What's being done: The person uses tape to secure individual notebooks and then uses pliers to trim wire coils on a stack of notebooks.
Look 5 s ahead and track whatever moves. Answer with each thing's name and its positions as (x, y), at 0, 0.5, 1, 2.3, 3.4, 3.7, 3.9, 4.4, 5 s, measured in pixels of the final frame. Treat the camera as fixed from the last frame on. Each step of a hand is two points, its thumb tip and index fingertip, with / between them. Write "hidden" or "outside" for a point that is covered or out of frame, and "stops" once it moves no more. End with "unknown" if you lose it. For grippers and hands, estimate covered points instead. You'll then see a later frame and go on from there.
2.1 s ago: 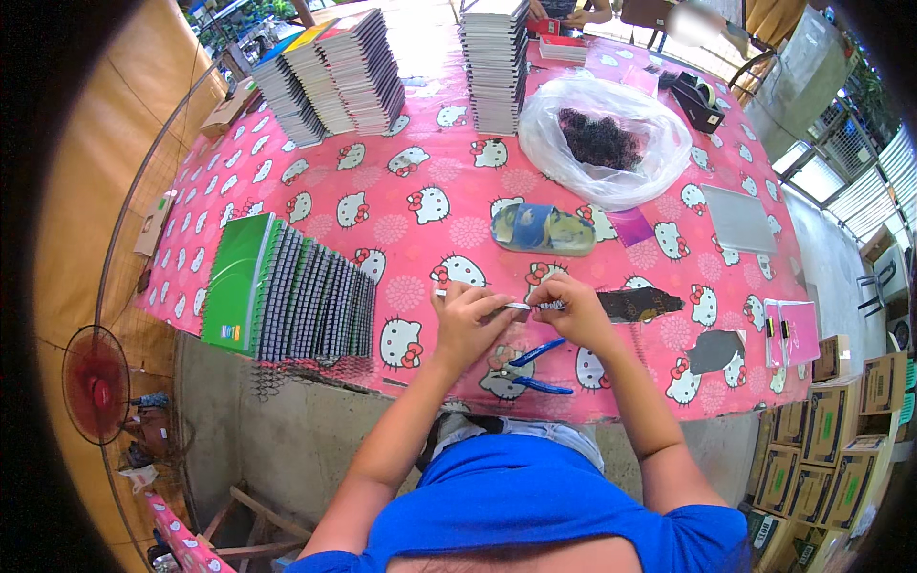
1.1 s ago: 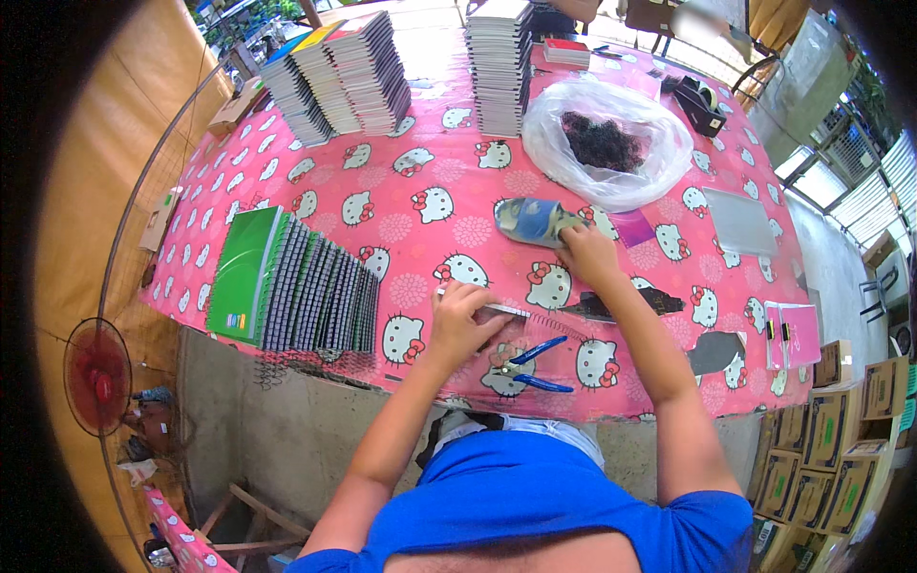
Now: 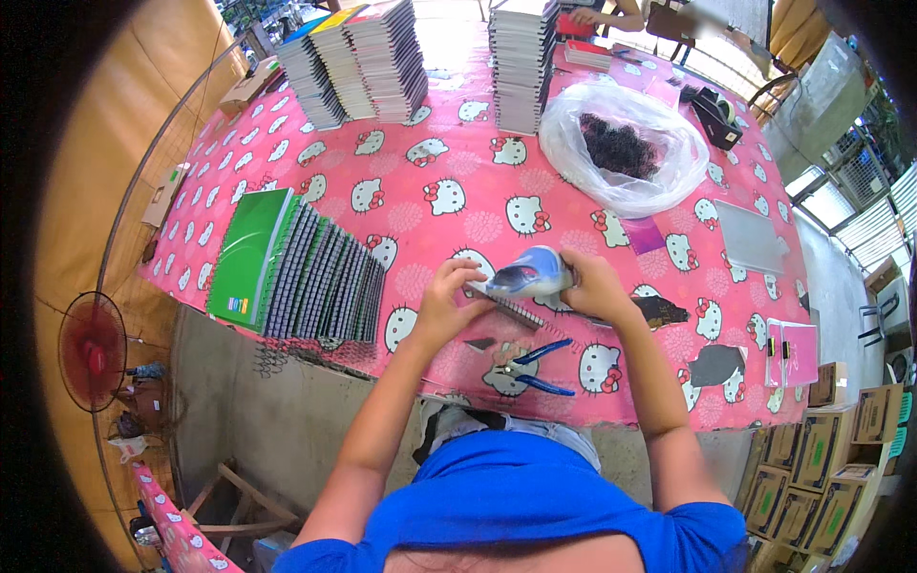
green spiral notebook: (503, 305) (497, 304) (501, 301) (461, 288) (240, 268) stops
blue slide sandal: (533, 275) (531, 264) (577, 249) stops
blue-handled pliers: (527, 370) (527, 370) (527, 370) (523, 354) (477, 392) (532, 361) (536, 362) (271, 358) (251, 360)
left hand: (484, 303)/(480, 278) (464, 294)/(463, 268) (468, 291)/(464, 274) (451, 306)/(447, 294) (157, 332)/(173, 299) outside outside (273, 340)/(248, 332) (275, 337)/(258, 333)
right hand: (561, 295)/(553, 263) (543, 289)/(533, 261) (585, 304)/(590, 276) (520, 358)/(522, 334) (353, 229)/(361, 181) (528, 376)/(536, 332) (540, 373)/(552, 334) (331, 340)/(340, 296) (310, 338)/(332, 286)

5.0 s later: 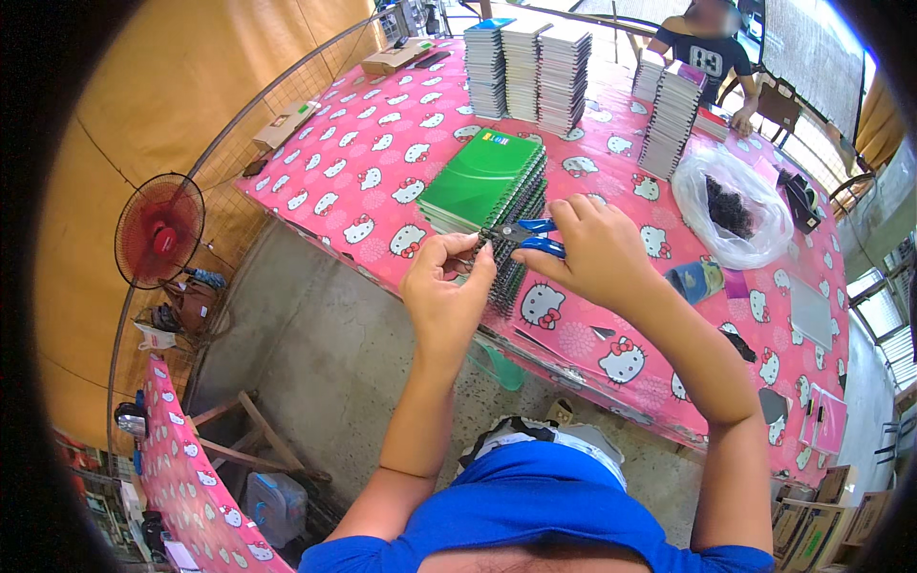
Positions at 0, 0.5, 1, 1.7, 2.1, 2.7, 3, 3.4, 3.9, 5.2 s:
blue-handled pliers: (527, 236) (529, 246) (528, 247) (532, 260) (529, 260) (530, 267) (531, 260) (560, 273) (594, 318) (578, 296)
bunch of black wire coil clippings: hidden hidden hidden (453, 272) (460, 268) (460, 273) (460, 271) (432, 279) (320, 351) (400, 348)
left hand: (487, 248)/(471, 238) (484, 253)/(466, 250) (484, 250)/(465, 251) (481, 254)/(458, 248) (486, 256)/(459, 247) (486, 265)/(464, 254) (486, 264)/(464, 254) (459, 268)/(441, 266) (319, 344)/(314, 340) (402, 335)/(395, 323)
right hand: (523, 259)/(556, 225) (520, 266)/(558, 226) (519, 265)/(560, 234) (525, 280)/(570, 263) (517, 279)/(560, 259) (517, 281)/(563, 272) (513, 274)/(556, 251) (549, 291)/(582, 269) (598, 323)/(611, 294) (583, 308)/(595, 287)

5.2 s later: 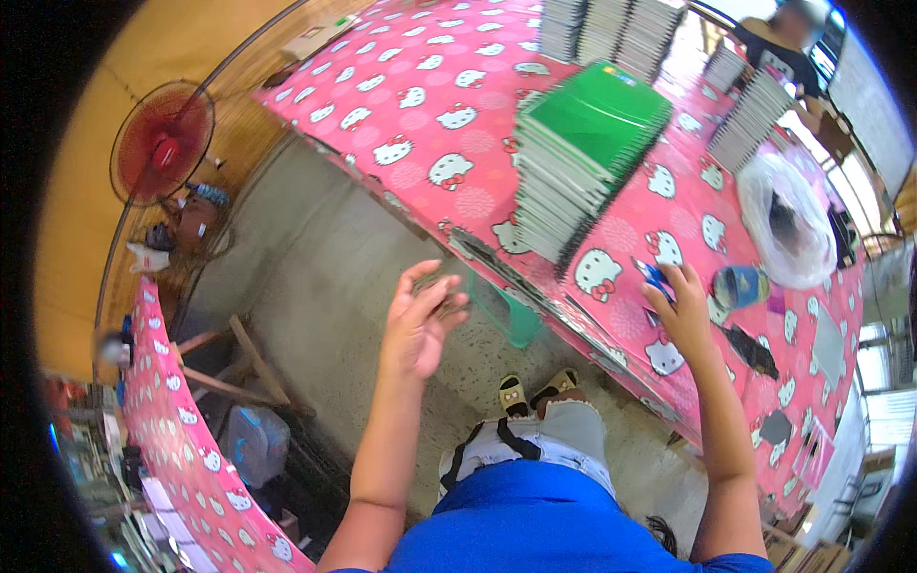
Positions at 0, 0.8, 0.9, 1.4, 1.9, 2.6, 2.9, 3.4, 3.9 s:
blue-handled pliers: (655, 278) (626, 232) (626, 230) (637, 236) (627, 232) (617, 240) (618, 234) (609, 240) (601, 246)
bunch of black wire coil clippings: (434, 299) (546, 236) (545, 238) (533, 231) (546, 232) (535, 232) (542, 230) (537, 229) (528, 233)
left hand: (440, 284)/(430, 267) (581, 230)/(568, 214) (582, 230)/(570, 216) (567, 222)/(554, 214) (584, 235)/(561, 211) (572, 225)/(552, 207) (577, 227)/(556, 208) (575, 229)/(552, 208) (565, 230)/(543, 210)
right hand: (645, 289)/(660, 268) (617, 252)/(645, 211) (618, 253)/(647, 213) (621, 252)/(661, 231) (616, 249)/(659, 214) (611, 264)/(649, 250) (605, 250)/(648, 238) (599, 260)/(639, 248) (594, 271)/(632, 255)

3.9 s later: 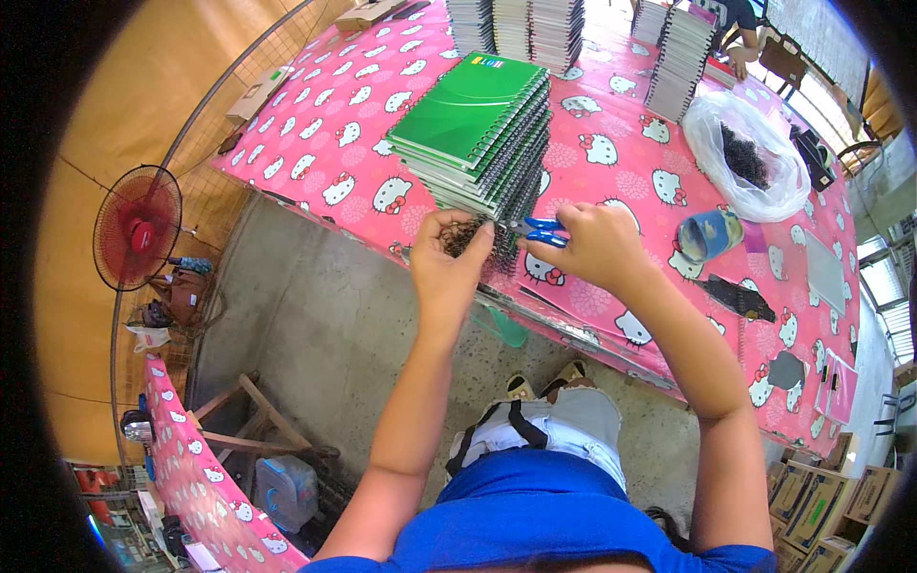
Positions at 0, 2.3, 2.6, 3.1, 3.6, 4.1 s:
bunch of black wire coil clippings: (457, 236) (474, 247) (469, 250) (478, 251) stops
left hand: (491, 225)/(468, 211) (505, 243)/(480, 231) (500, 247)/(480, 235) (507, 249)/(493, 243) (504, 249)/(484, 239) (505, 249)/(483, 237)

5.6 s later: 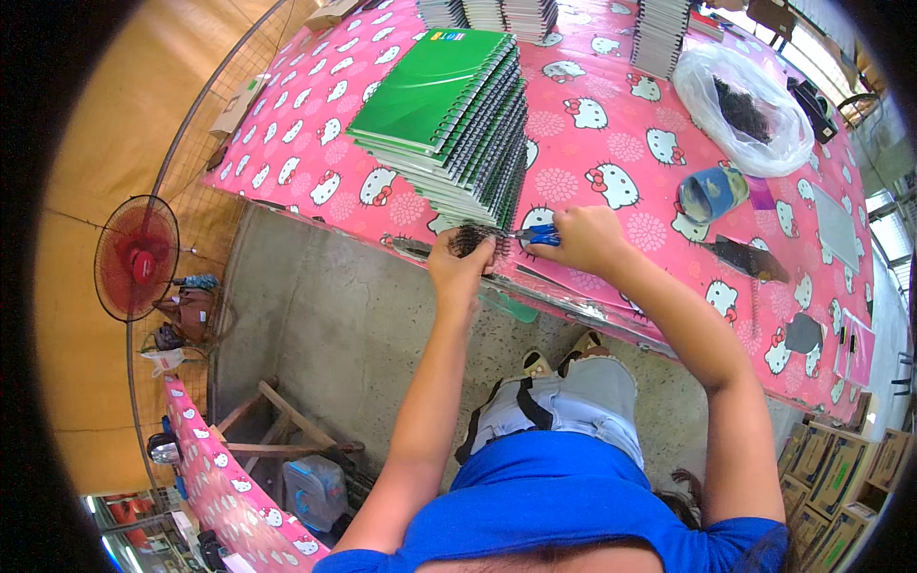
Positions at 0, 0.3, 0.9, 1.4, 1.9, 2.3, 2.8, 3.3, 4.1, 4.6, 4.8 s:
blue-handled pliers: (536, 235) (535, 228) (532, 239) (535, 239) (539, 236) (534, 232) (539, 237) (730, 268) (799, 295) (692, 196) (559, 166)
bunch of black wire coil clippings: (464, 241) (474, 239) (470, 242) (470, 244) (481, 246) (479, 246) (484, 245) (539, 251) (739, 82) hidden hidden
left hand: (496, 237)/(472, 229) (502, 236)/(478, 230) (501, 241)/(475, 234) (500, 243)/(472, 234) (506, 245)/(471, 233) (504, 243)/(472, 233) (503, 246)/(479, 237) (552, 256)/(536, 242) (741, 89)/(713, 81) (550, 43)/outside (521, 91)/(509, 35)
right hand: (535, 253)/(566, 226) (530, 248)/(554, 215) (533, 255)/(562, 234) (537, 257)/(564, 232) (540, 255)/(569, 235) (535, 252)/(555, 215) (539, 255)/(568, 238) (720, 266)/(733, 261) (803, 291)/(790, 283) (698, 213)/(689, 184) (572, 192)/(576, 148)

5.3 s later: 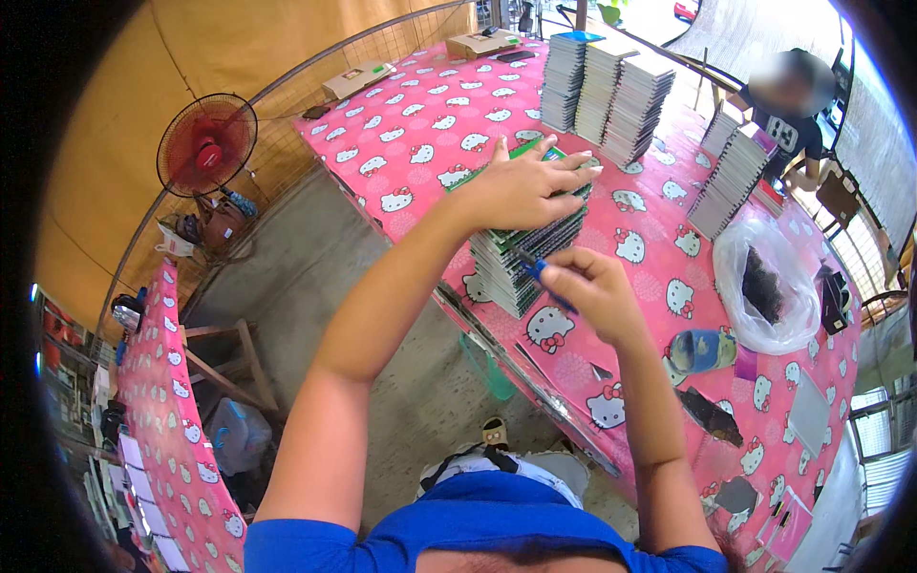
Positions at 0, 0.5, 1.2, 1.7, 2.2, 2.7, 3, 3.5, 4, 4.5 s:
blue-handled pliers: (536, 269) (537, 274) (526, 291) (530, 287) (530, 291) (536, 282) (540, 293) (548, 294) (533, 298) (530, 296)
left hand: (574, 215)/(592, 170) (562, 219)/(595, 168) (545, 225)/(600, 166) (539, 221)/(603, 170) (533, 223)/(603, 177) (539, 238)/(613, 180) (540, 227)/(602, 171) (532, 241)/(592, 176) (526, 240)/(593, 187) (523, 237)/(586, 186)
right hand: (541, 276)/(542, 261) (528, 292)/(552, 259) (533, 291)/(534, 290) (534, 283)/(537, 284) (533, 287)/(533, 284) (531, 293)/(549, 272) (537, 302)/(547, 289) (543, 310)/(562, 278) (538, 287)/(534, 297) (539, 294)/(538, 294)

